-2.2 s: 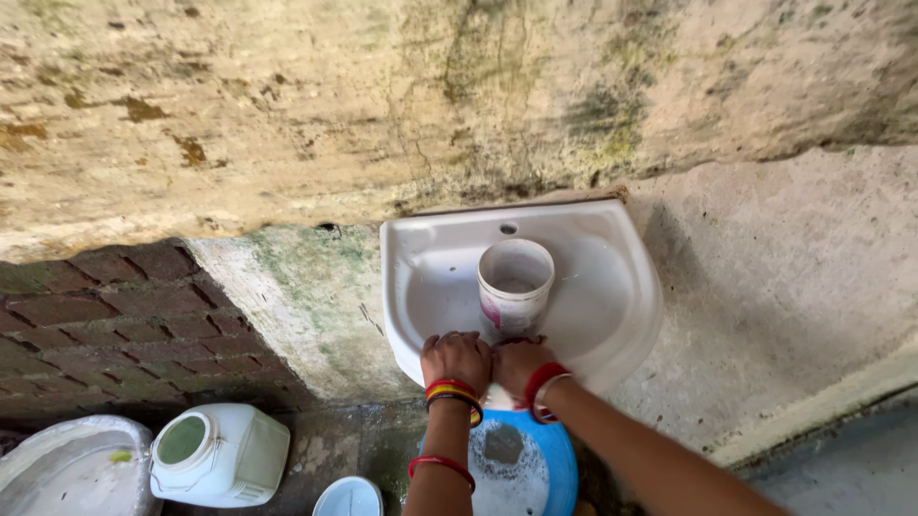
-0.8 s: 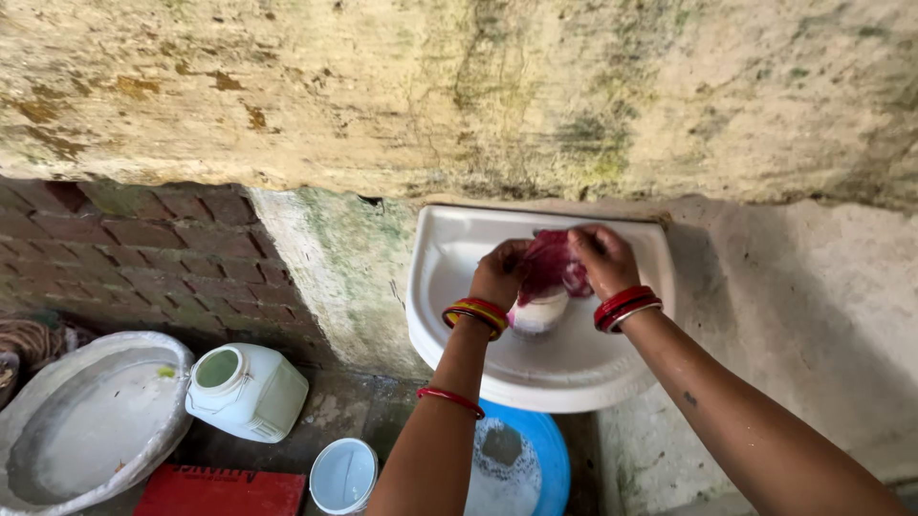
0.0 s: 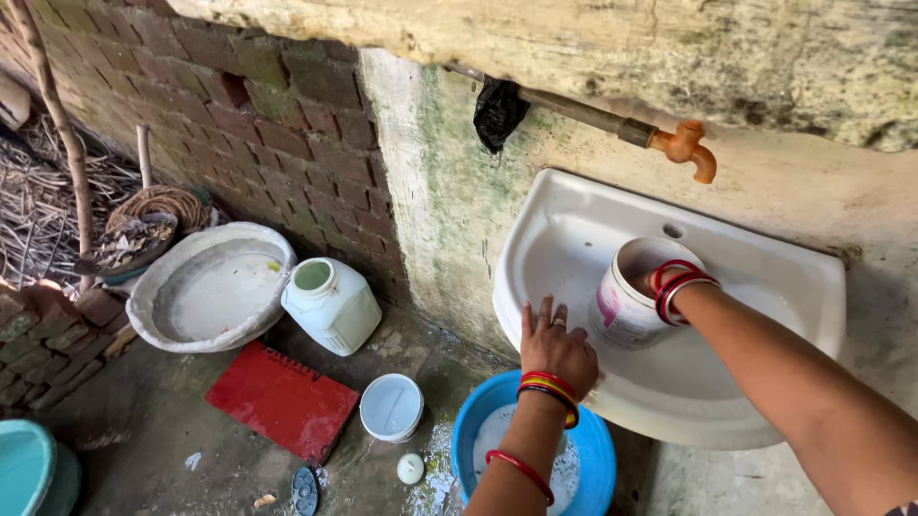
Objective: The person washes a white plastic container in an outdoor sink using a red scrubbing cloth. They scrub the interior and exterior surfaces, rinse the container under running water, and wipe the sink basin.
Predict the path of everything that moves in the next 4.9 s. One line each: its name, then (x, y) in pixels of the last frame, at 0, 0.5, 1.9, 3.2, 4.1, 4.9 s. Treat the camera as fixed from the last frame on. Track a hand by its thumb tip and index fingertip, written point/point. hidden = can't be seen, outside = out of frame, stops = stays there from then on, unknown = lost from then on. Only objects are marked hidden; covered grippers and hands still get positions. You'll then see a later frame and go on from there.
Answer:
red scrubbing cloth: (644, 284) (606, 261) (569, 294) (725, 358) (656, 356) (615, 352)
left hand: (583, 345)/(575, 338) (549, 323)/(507, 282) (530, 312)/(534, 280) (538, 310)/(542, 288) (583, 336)/(578, 335) (582, 338)/(580, 338)
right hand: (641, 304)/(643, 304) (601, 239)/(593, 254) (525, 309)/(529, 293) (715, 382)/(715, 371) (637, 366)/(636, 359) (613, 367)/(623, 370)

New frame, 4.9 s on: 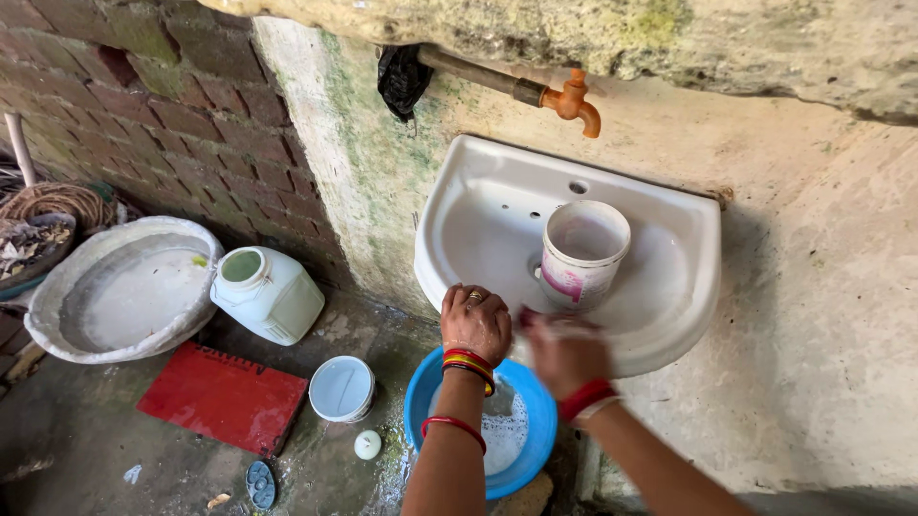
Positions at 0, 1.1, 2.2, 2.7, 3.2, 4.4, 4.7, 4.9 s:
white plastic container with pink print: (582, 254) (582, 254) (538, 249) (530, 245) (533, 234) (610, 256) (581, 244) (581, 244)
red scrubbing cloth: (536, 320) (576, 325) (566, 295) (619, 268) (568, 305) (619, 246) (628, 214) (618, 189)
left hand: (500, 309)/(500, 309) (487, 309)/(491, 311) (489, 314)/(493, 313) (491, 313)/(495, 312) (527, 298)/(505, 245) (604, 283)/(591, 240) (587, 193)/(609, 196) (619, 183)/(617, 185)
right hand: (535, 334)/(545, 337) (601, 329)/(604, 330) (536, 336)/(548, 305) (629, 307)/(628, 280) (567, 304)/(576, 315) (616, 229)/(614, 233) (645, 186)/(632, 185) (635, 185)/(621, 184)

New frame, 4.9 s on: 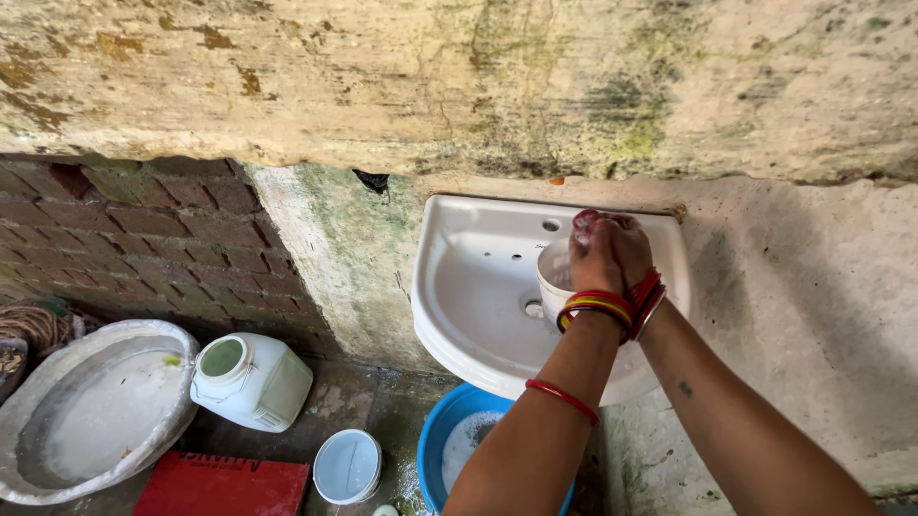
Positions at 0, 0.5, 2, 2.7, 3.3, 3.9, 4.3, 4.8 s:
red scrubbing cloth: (590, 225) hidden (476, 338) (478, 342) (486, 342) (522, 352) (529, 352) (465, 320)
left hand: (590, 221)/(587, 221) (576, 231)/(570, 224) (461, 327)/(465, 320) (477, 335)/(477, 324) (490, 349)/(487, 328) (534, 352)/(520, 342) (588, 355)/(572, 348) (511, 346)/(502, 335)
right hand: (604, 221)/(591, 220) (565, 253)/(565, 244) (516, 391)/(520, 348) (577, 416)/(570, 352) (577, 418)/(573, 349) (580, 414)/(577, 352) (584, 389)/(583, 361) (586, 357)/(598, 366)

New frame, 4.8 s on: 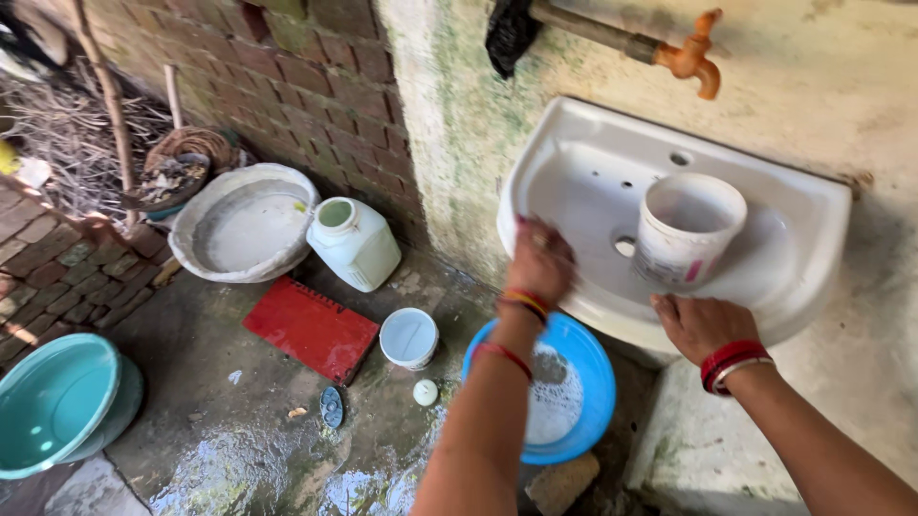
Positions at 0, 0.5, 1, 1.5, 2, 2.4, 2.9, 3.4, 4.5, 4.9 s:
red scrubbing cloth: (536, 232) (541, 246) (571, 262) (603, 279) (560, 269) (530, 261) (540, 256) (537, 261) (516, 238) (574, 296)
left hand: (577, 269)/(570, 258) (590, 284)/(585, 277) (644, 312)/(637, 306) (661, 310)/(655, 304) (599, 295)/(577, 284) (571, 278)/(560, 255) (563, 283)/(562, 261) (573, 287)/(569, 274) (530, 274)/(531, 277) (618, 334)/(619, 320)
right hand: (658, 302)/(668, 318) (669, 305)/(680, 321) (669, 300)/(685, 310) (672, 292)/(687, 311) (659, 314)/(668, 306) (623, 326)/(634, 274) (622, 320)/(630, 311) (622, 314)/(624, 315) (622, 309)/(625, 312) (627, 304)/(633, 309)

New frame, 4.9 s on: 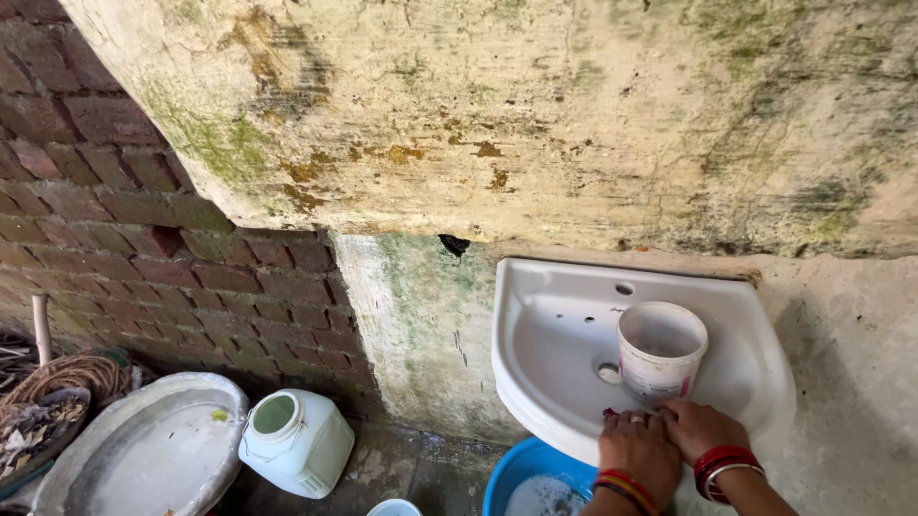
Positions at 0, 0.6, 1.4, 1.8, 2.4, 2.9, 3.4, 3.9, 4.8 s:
red scrubbing cloth: (611, 416) (605, 420) (590, 396) (605, 392) (554, 370) (577, 366) (590, 374) (608, 404) (726, 356)
left hand: (666, 444)/(657, 428) (650, 447)/(636, 427) (592, 398)/(588, 393) (630, 420)/(621, 404) (585, 398)/(581, 378) (584, 412)/(584, 392) (588, 409)/(583, 387) (607, 416)/(602, 409) (612, 352)/(605, 335)
right hand: (658, 411)/(659, 412) (657, 420)/(665, 431) (658, 413)/(667, 428) (652, 414)/(662, 428) (633, 412)/(637, 392) (636, 421)/(634, 420) (633, 421)/(630, 421) (633, 417)/(635, 422) (739, 355)/(730, 339)

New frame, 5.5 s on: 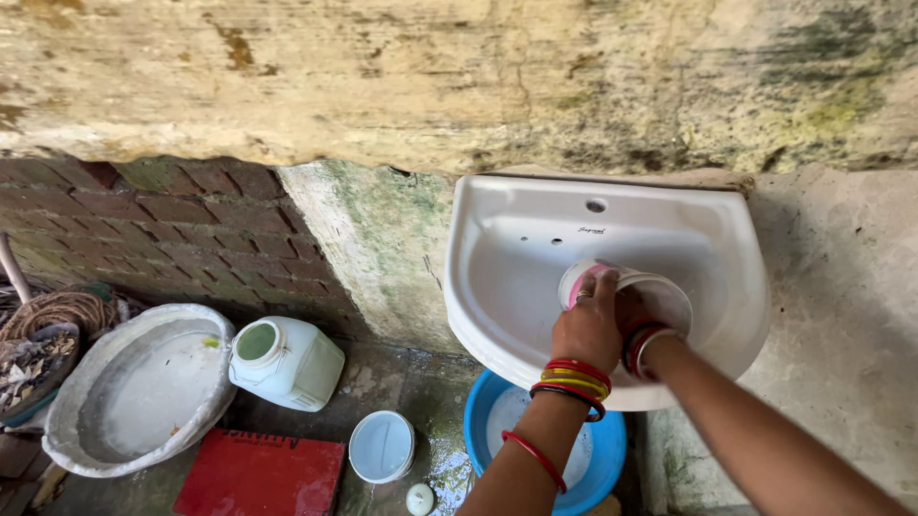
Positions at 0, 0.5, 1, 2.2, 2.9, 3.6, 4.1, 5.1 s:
white plastic container with pink print: (628, 298) (551, 274) (559, 308) (554, 299) (548, 293) (527, 283) (540, 288) (648, 281)
red scrubbing cloth: (658, 238) (625, 218) (534, 214) (678, 228) (577, 339) (607, 312) (557, 342) (577, 333)
left hand: (604, 312)/(609, 271) (525, 297)/(502, 271) (519, 309)/(510, 275) (512, 307)/(509, 298) (507, 304)/(503, 291) (488, 289)/(480, 269) (501, 293)/(493, 266) (576, 339)/(567, 334)
right hand: (635, 362)/(628, 356) (636, 218)/(631, 195) (533, 236)/(523, 202) (663, 255)/(673, 216) (575, 359)/(588, 365) (628, 325)/(635, 303) (559, 345)/(564, 323) (694, 277)/(681, 239)

